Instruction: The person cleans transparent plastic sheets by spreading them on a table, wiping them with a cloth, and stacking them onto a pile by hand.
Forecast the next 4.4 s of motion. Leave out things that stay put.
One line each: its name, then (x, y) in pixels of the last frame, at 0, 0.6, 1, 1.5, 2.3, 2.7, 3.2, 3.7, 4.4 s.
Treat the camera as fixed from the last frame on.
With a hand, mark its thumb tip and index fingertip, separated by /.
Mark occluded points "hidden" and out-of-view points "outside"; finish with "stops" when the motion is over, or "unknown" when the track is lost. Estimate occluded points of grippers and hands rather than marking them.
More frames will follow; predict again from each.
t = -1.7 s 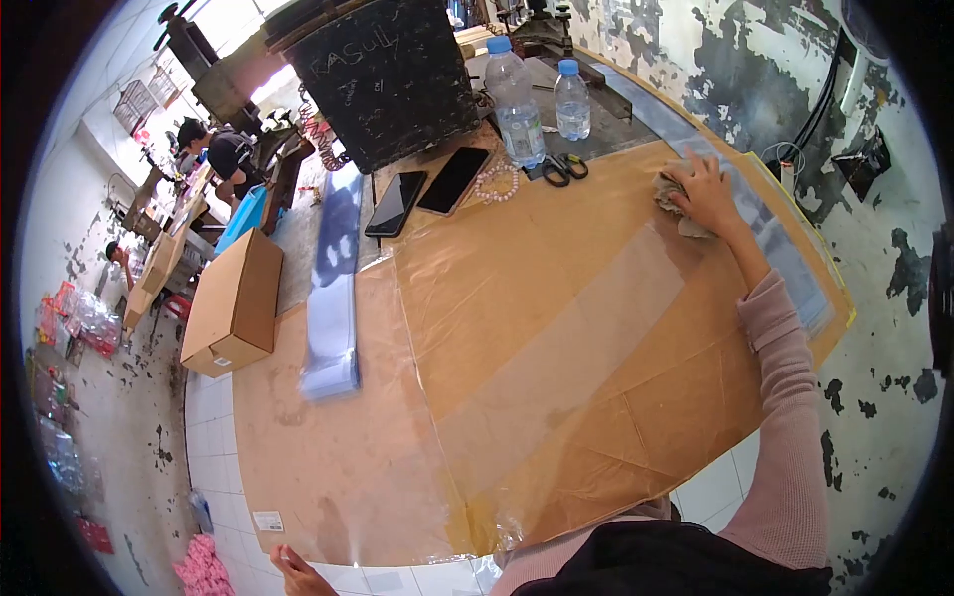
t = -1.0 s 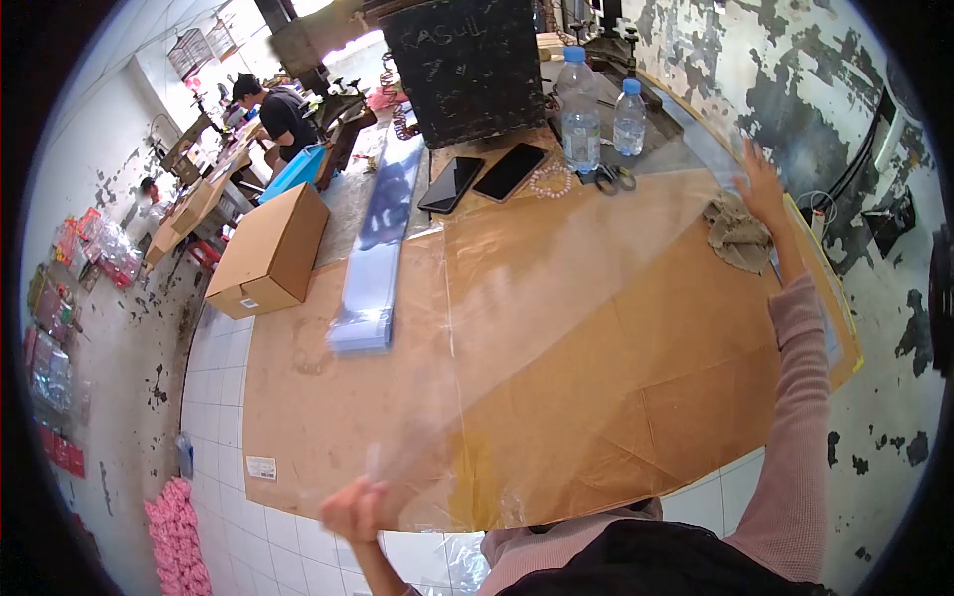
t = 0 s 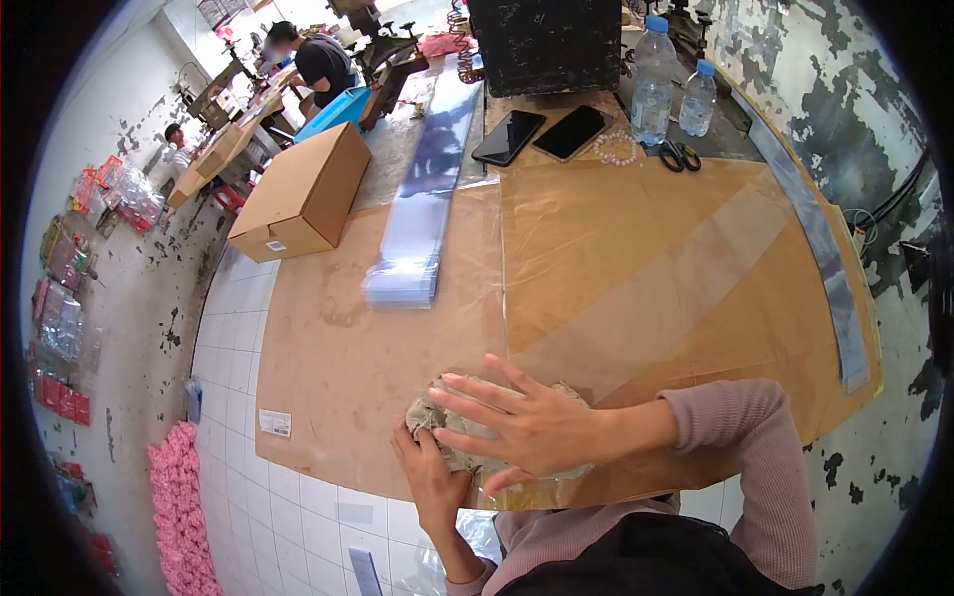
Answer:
grey-beige wiping cloth: (484, 435) (520, 422) (517, 419) (659, 315) (783, 237) stops
long transparent plastic sheet: (641, 313) (682, 297) (672, 293) (639, 321) (560, 345) (535, 381) (389, 355) (368, 325) (390, 240)
left hand: (465, 458)/(429, 423) (466, 427)/(424, 398) (451, 419)/(413, 397) (362, 451)/(332, 433) (299, 486)/(284, 475) (293, 537)/(297, 530) (317, 570)/(314, 561) (299, 521)/(309, 513) (367, 378)/(371, 373)
right hand: (486, 491)/(451, 426) (498, 411)/(469, 377) (489, 426)/(460, 383) (655, 290)/(636, 271) (771, 197)/(776, 165) (696, 237)/(687, 213) (459, 129)/(461, 119) (420, 247)/(423, 218) (411, 192)/(420, 172)

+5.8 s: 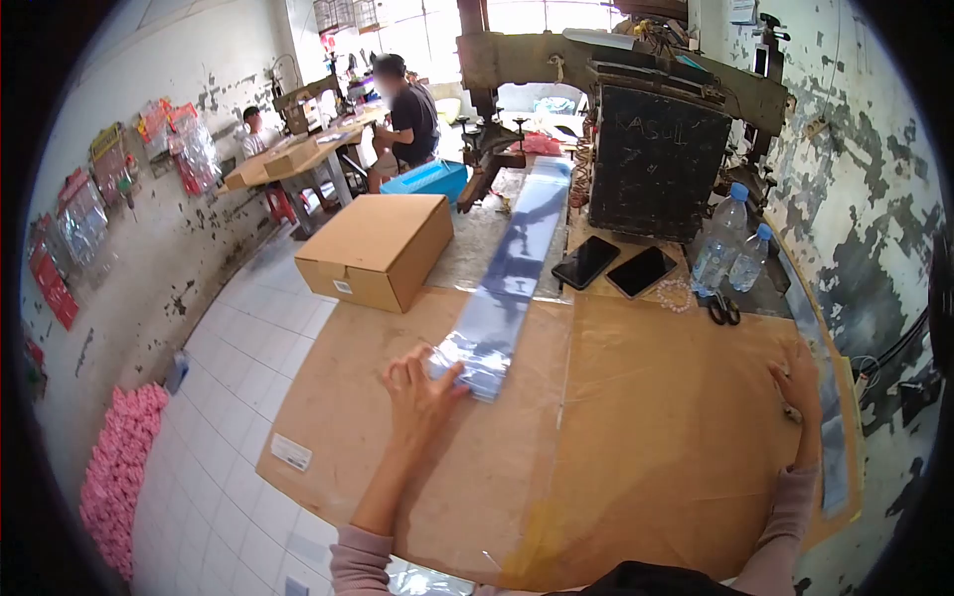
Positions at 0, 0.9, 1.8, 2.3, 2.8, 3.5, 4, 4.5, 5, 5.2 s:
grey-beige wiping cloth: (792, 393) (790, 381) (620, 330) (527, 280) (540, 235) (732, 431) (730, 434) (730, 434) (737, 426) (736, 428)
long transparent plastic sheet: hidden hidden hidden hidden hidden hidden (824, 381) (761, 392) (673, 378) (671, 383)
left hand: (458, 389)/(455, 366) (519, 370)/(468, 307) (502, 378)/(459, 331) (502, 377)/(459, 330) (501, 375)/(456, 330) (503, 379)/(460, 331) (653, 485)/(681, 426) (726, 479)/(727, 421) (561, 504)/(579, 480) (558, 460)/(554, 412)
right hand: (769, 369)/(783, 342) (784, 373)/(813, 348) (627, 312)/(609, 294) (514, 257)/(495, 255) (538, 211)/(534, 201) (757, 451)/(758, 422) (828, 481)/(845, 464) (778, 435)/(765, 421) (708, 472)/(726, 420) (726, 461)/(739, 433)

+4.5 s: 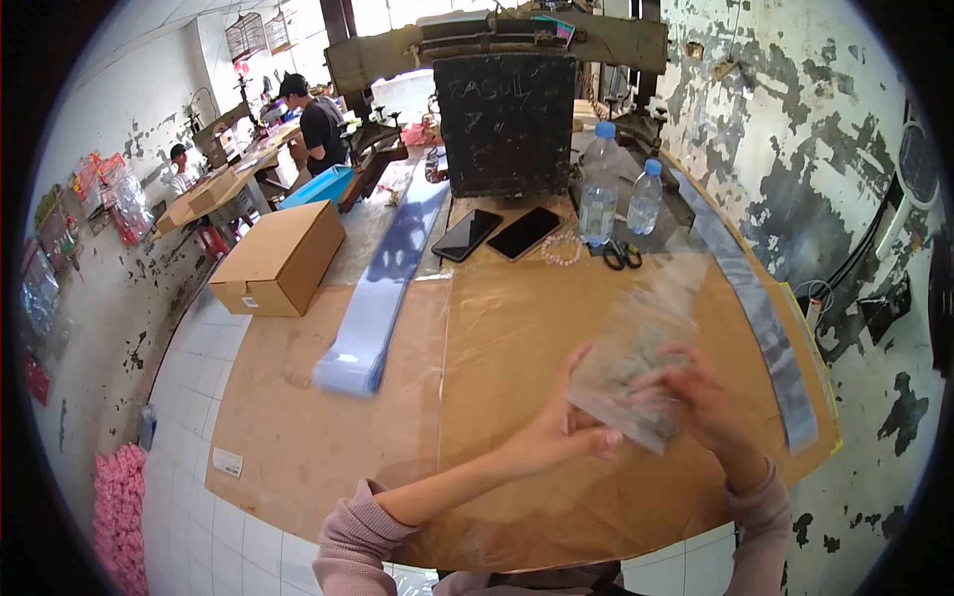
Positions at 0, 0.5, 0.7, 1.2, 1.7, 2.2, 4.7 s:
grey-beige wiping cloth: (644, 380) (652, 371) (655, 374) (500, 428) (504, 427) (515, 402) (735, 320)
long transparent plastic sheet: (648, 328) (550, 330) (548, 336) (578, 361) (588, 352) (563, 374) hidden
left hand: (611, 431)/(606, 365) (437, 472)/(458, 447) (440, 430)/(425, 382) (483, 463)/(450, 406) (484, 448)/(460, 400) (446, 500)/(434, 462) unknown
right hand: (673, 372)/(656, 358) (612, 425)/(623, 366) (639, 411)/(648, 379) (496, 476)/(479, 440) (513, 455)/(483, 431) (533, 415)/(505, 397) unknown

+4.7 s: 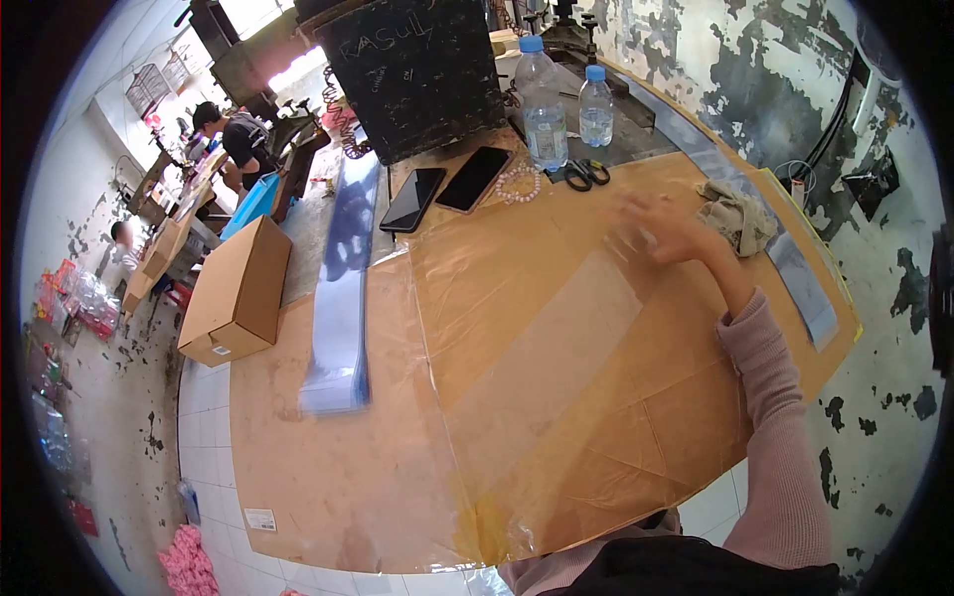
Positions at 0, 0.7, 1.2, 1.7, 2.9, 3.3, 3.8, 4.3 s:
grey-beige wiping cloth: (736, 218) (736, 218) (750, 212) (457, 470) (463, 449) (540, 321) (608, 233) (628, 223)
long transparent plastic sheet: hidden (573, 330) (572, 371) (561, 369) (549, 361) (530, 382) (522, 381) (513, 401)

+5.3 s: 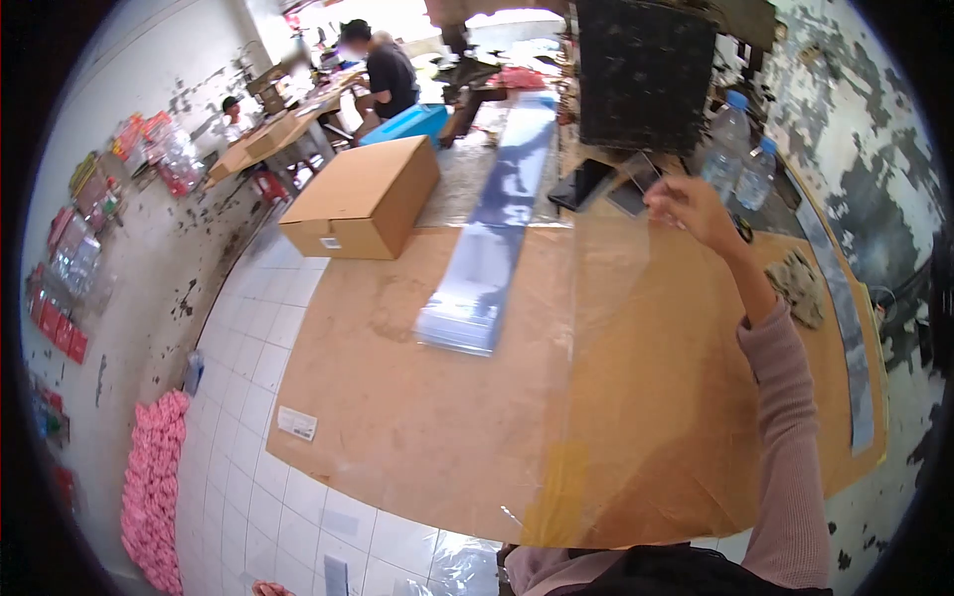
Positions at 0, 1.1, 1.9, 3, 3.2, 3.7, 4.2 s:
grey-beige wiping cloth: (796, 286) (796, 286) (796, 286) (796, 286) (796, 286) (786, 277) (606, 456)
long transparent plastic sheet: (514, 390) (489, 248) (493, 220) hidden hidden hidden hidden
long transparent plastic sheet: hidden hidden hidden (869, 297) (779, 339) (689, 354) (710, 352)
left hand: (258, 585)/(269, 584) (427, 382)/(417, 354) (446, 340)/(419, 312) (580, 430)/(559, 369) (650, 457)/(644, 404) (574, 446)/(569, 453) (606, 475)/(606, 471)
right hand: (655, 197)/(653, 198) (505, 209)/(515, 192) (531, 267)/(525, 240) (899, 390)/(898, 386) (771, 435)/(758, 435) (797, 297)/(805, 272) (648, 484)/(655, 451)

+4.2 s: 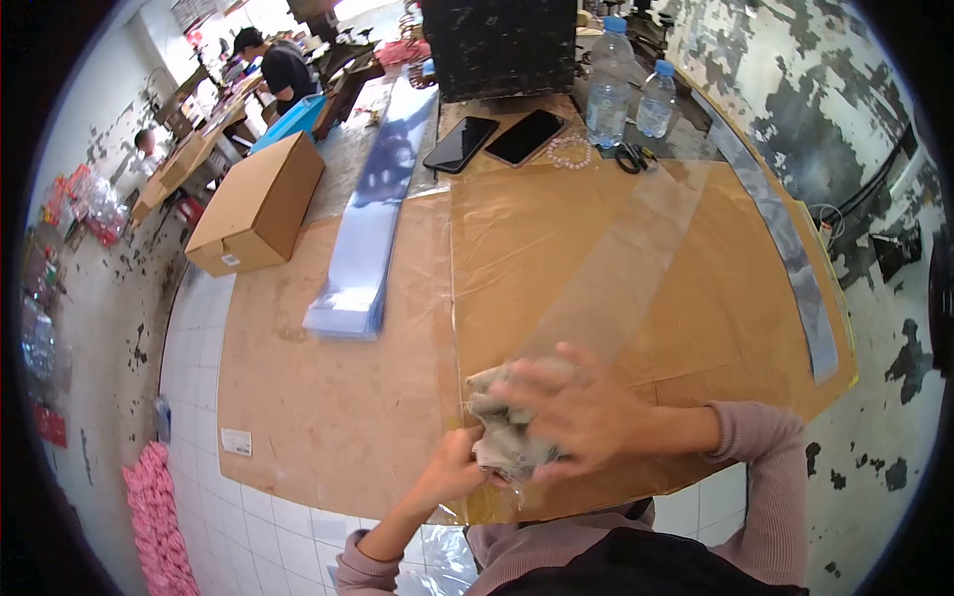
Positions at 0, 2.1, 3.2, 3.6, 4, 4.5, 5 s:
grey-beige wiping cloth: (511, 425) (695, 210) (710, 233) (716, 233) (843, 222) (485, 459) (496, 419)
long transparent plastic sheet: (604, 298) (482, 389) (591, 351) (588, 348) (595, 349) (604, 346) (629, 330)
left hand: (509, 447)/(512, 441) (206, 582)/(219, 576) (412, 470)/(415, 464) (393, 476)/(397, 470) (420, 481)/(424, 466) (434, 501)/(392, 461) (431, 453)/(394, 419)
right hand: (553, 454)/(550, 418) (695, 209)/(692, 181) (716, 257)/(746, 191) (751, 246)/(765, 225) (889, 242)/(877, 219) (460, 467)/(439, 370) (466, 491)/(437, 433)

